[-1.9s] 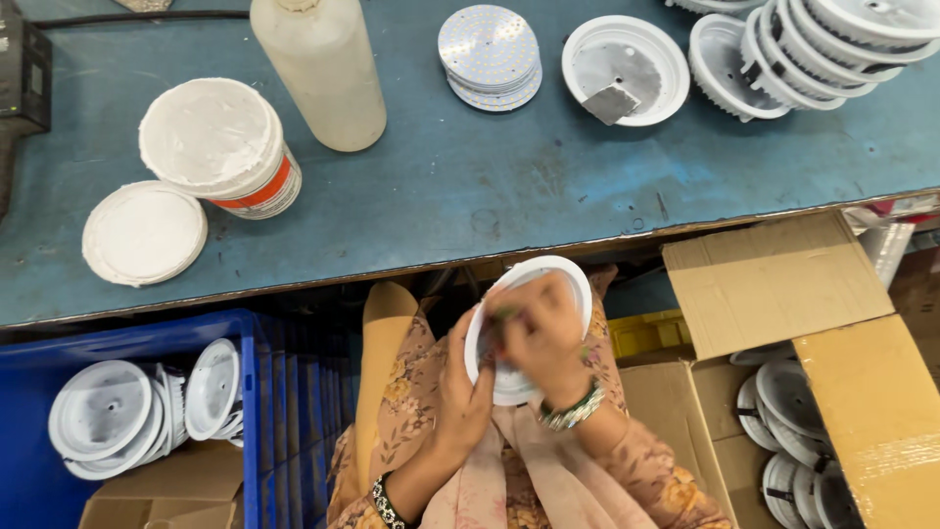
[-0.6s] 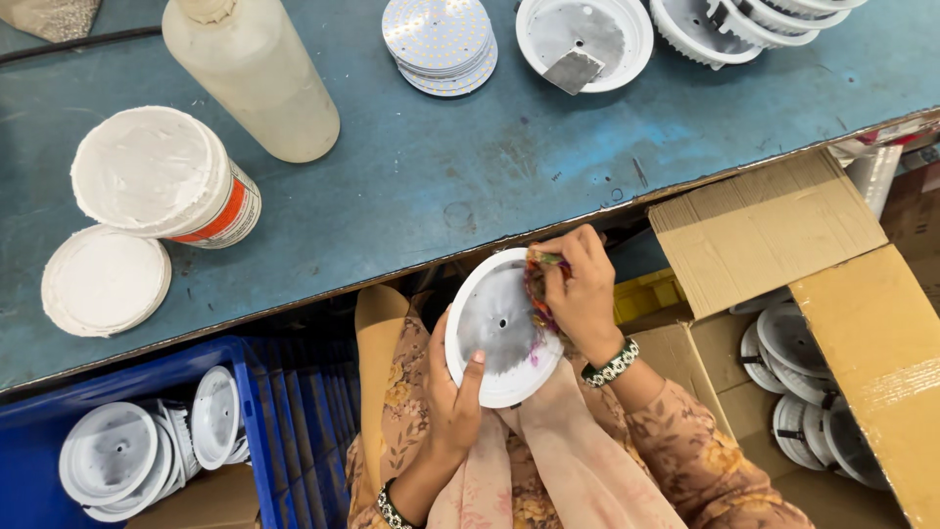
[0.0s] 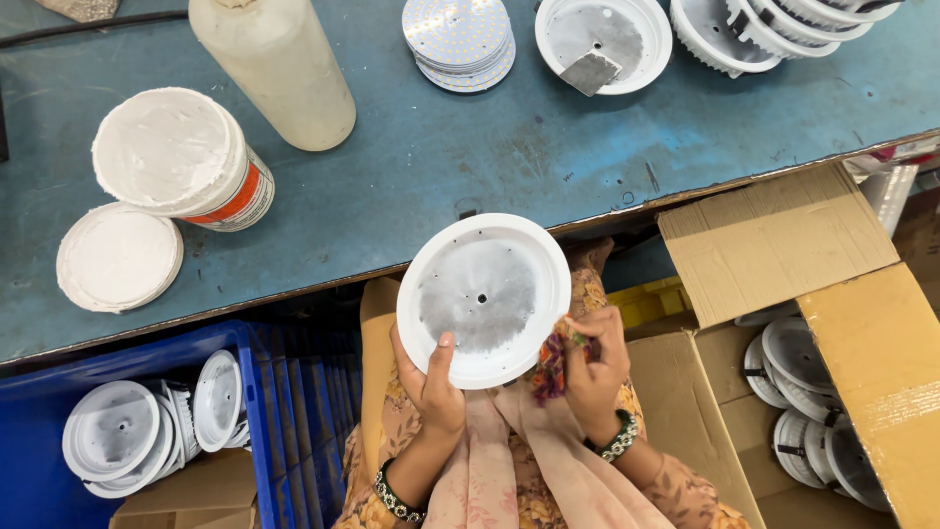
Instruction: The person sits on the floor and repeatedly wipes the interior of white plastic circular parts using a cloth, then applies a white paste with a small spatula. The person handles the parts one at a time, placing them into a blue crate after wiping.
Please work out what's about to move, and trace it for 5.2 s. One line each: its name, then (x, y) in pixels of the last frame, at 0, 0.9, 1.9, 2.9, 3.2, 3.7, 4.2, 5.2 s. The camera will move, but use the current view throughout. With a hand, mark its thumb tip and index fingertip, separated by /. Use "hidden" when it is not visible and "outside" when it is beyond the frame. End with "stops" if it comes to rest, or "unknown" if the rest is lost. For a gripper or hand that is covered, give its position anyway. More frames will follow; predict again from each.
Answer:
white round plastic lamp housing: (483, 300) (534, 361) (530, 346) (483, 288) (490, 288) (502, 286) (500, 181) (485, 162)
small multicoloured floral cloth: (558, 361) (581, 287) (603, 304) (584, 348) (586, 351) (589, 350) (549, 279) (572, 235)
left hand: (446, 341)/(422, 306) (488, 370)/(480, 319) (493, 364)/(482, 306) (431, 317)/(424, 285) (393, 320)/(427, 275) (392, 323)/(434, 273) outside/(175, 488) unknown
right hand: (568, 331)/(570, 327) (578, 279)/(572, 269) (521, 291)/(511, 288) (597, 296)/(570, 275) (599, 297)/(573, 274) (591, 296)/(573, 273) (567, 220)/(565, 202) (591, 189)/(584, 185)

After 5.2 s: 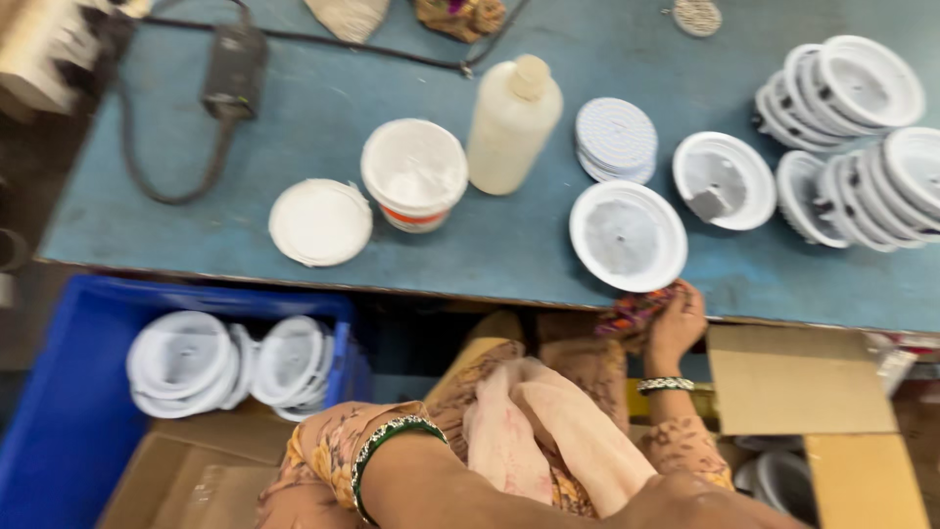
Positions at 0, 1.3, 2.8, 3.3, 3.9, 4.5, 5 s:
small multicoloured floral cloth: (636, 313) (374, 77) stops
small flat metal spatula: (708, 204) (708, 204) (665, 119) (533, 137) (409, 155) (448, 135) (463, 192)
left hand: outside/(630, 495) (325, 63)/(327, 25) (471, 271)/(450, 260) (458, 256)/(436, 220) (472, 253)/(435, 209) (463, 279)/(450, 250) (481, 323)/(477, 297)
right hand: (677, 285)/(670, 279) (780, 248)/(783, 243) (701, 117)/(714, 94) (413, 154)/(408, 155) (410, 151)/(399, 153) (475, 129)/(467, 124) (483, 179)/(482, 184)

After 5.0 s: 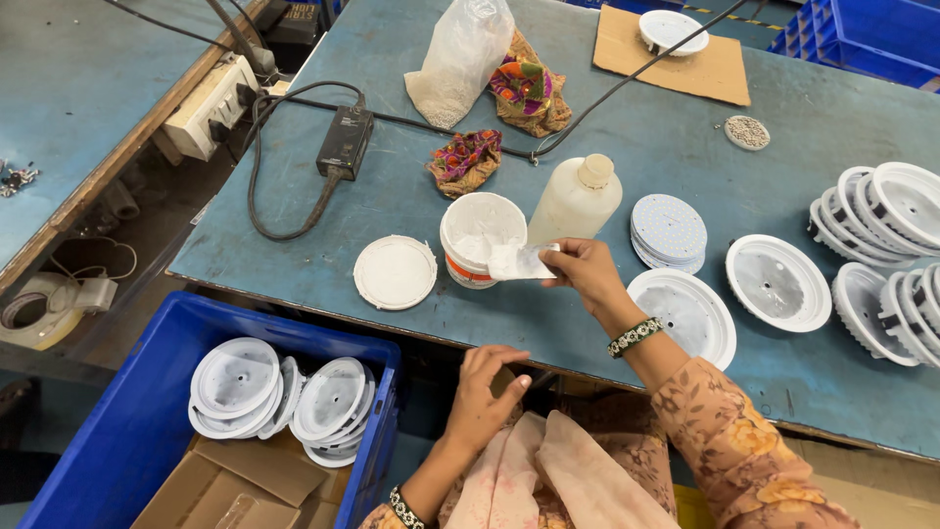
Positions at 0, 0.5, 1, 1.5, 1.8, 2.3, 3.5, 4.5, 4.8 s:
white round plastic lamp housing: (681, 319) (681, 319) (681, 319) (681, 319) (659, 329) stops
small flat metal spatula: (523, 262) (523, 201) (683, 215) (790, 314) (727, 329) (700, 312) (693, 302) (688, 348) (688, 331)
left hand: (525, 381)/(524, 356) (535, 405)/(537, 389) (697, 418)/(697, 384) (683, 432)/(689, 404) (619, 301)/(608, 305) (624, 311)/(614, 309) (623, 297)/(619, 307) stops
right hand: (542, 253)/(541, 257) (552, 208)/(552, 207) (699, 244)/(700, 228) (796, 329)/(804, 317) (731, 331)/(744, 323) (716, 328)/(710, 316) (724, 318)/(712, 305) (707, 371)/(686, 351) (702, 332)/(688, 323)

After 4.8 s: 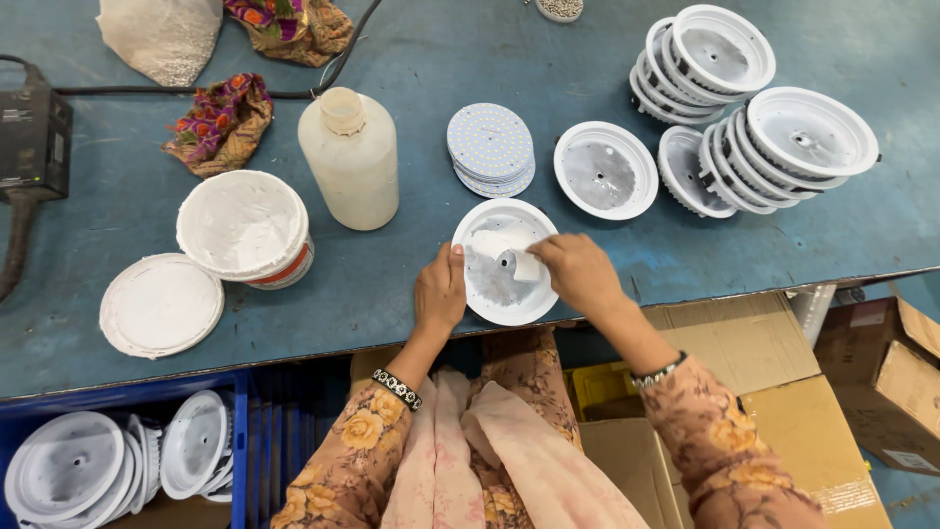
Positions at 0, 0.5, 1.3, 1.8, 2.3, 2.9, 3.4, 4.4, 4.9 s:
white round plastic lamp housing: (507, 262) (506, 264) (499, 265) (507, 266) (506, 270) (509, 266) (527, 278) (547, 277) (547, 277)
small flat metal spatula: (529, 263) (537, 241) (478, 254) (512, 300) (483, 253) (512, 279) (555, 267) (586, 286) (561, 285)
round white LED board: (489, 141) (489, 141) (489, 141) (489, 141) (489, 141) (489, 141) (489, 141) (511, 118) (518, 265)
left hand: (456, 246)/(463, 249) (456, 247)/(462, 248) (456, 246)/(462, 250) (454, 247)/(463, 249) (454, 248)/(462, 253) (454, 245)/(460, 249) (480, 250)/(467, 263) (546, 143)/(501, 70) (501, 256)/(500, 181)
right hand: (545, 257)/(530, 252) (546, 244)/(538, 236) (500, 263)/(482, 251) (547, 319)/(518, 302) (508, 252)/(487, 253) (538, 286)/(516, 279) (568, 273)/(566, 260) (600, 285)/(594, 275) (588, 305)/(583, 286)

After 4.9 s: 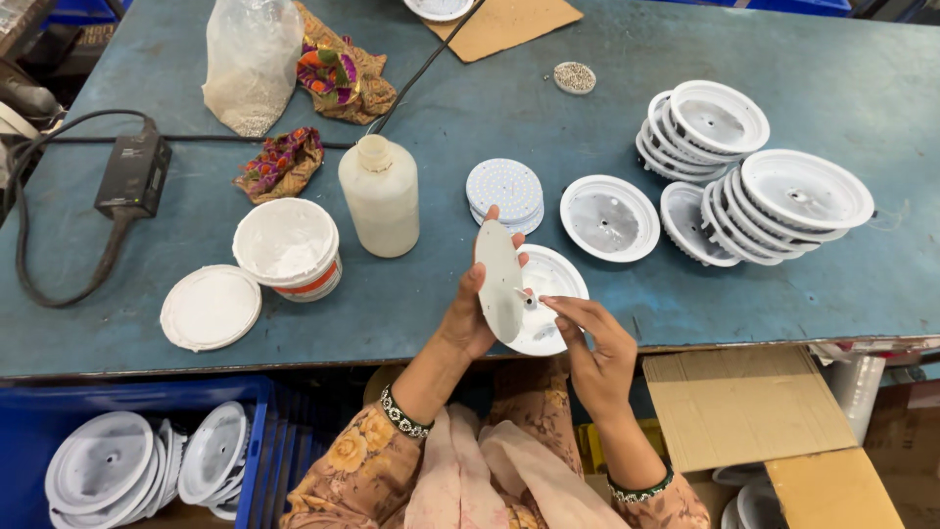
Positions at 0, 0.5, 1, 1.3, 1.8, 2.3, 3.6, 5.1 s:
small flat metal spatula: (535, 298) (524, 333) (551, 278) (546, 275) (519, 312) (512, 297) (541, 316) (507, 372)
round white LED board: (499, 281) (495, 283) (518, 308) (524, 312) (506, 306) (501, 309) (503, 303) (490, 309)
left hand: (476, 265)/(491, 211) (483, 276)/(471, 218) (491, 288)/(516, 245) (507, 305)/(523, 250) (486, 295)/(504, 244) (477, 297)/(504, 250) (485, 283)/(498, 248) (454, 283)/(477, 253)
right hand: (559, 318)/(553, 299) (545, 350)/(534, 329) (575, 291)/(569, 275) (563, 292)/(560, 273) (533, 331)/(524, 309) (543, 317)/(532, 296) (554, 321)/(547, 307) (539, 391)/(514, 368)

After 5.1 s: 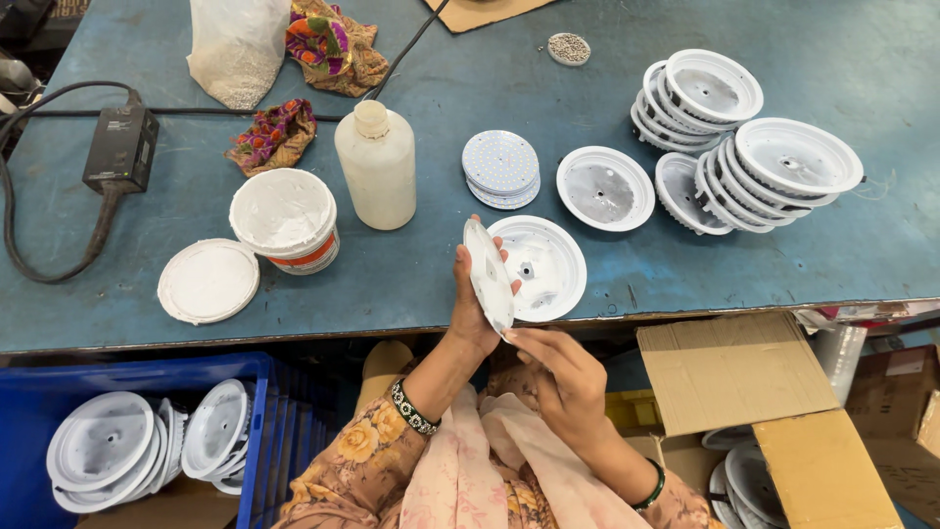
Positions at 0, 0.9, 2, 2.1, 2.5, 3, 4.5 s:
small flat metal spatula: (510, 335) (503, 250) (491, 304) (490, 314) (520, 329) (491, 323) (659, 288)
round white LED board: (489, 278) (487, 285) (482, 273) (479, 274) (471, 278) (478, 287) (530, 269)
left hand: (454, 251)/(475, 224) (445, 266)/(479, 224) (444, 247)/(468, 220) (440, 247)/(466, 221) (425, 248)/(467, 226) (435, 259)/(472, 229) (531, 309)/(526, 246)
right hand: (541, 353)/(516, 329) (532, 279)/(519, 260) (514, 329)/(502, 307) (521, 340)/(500, 317) (549, 336)/(526, 315) (524, 347)/(504, 327) (674, 293)/(673, 283)

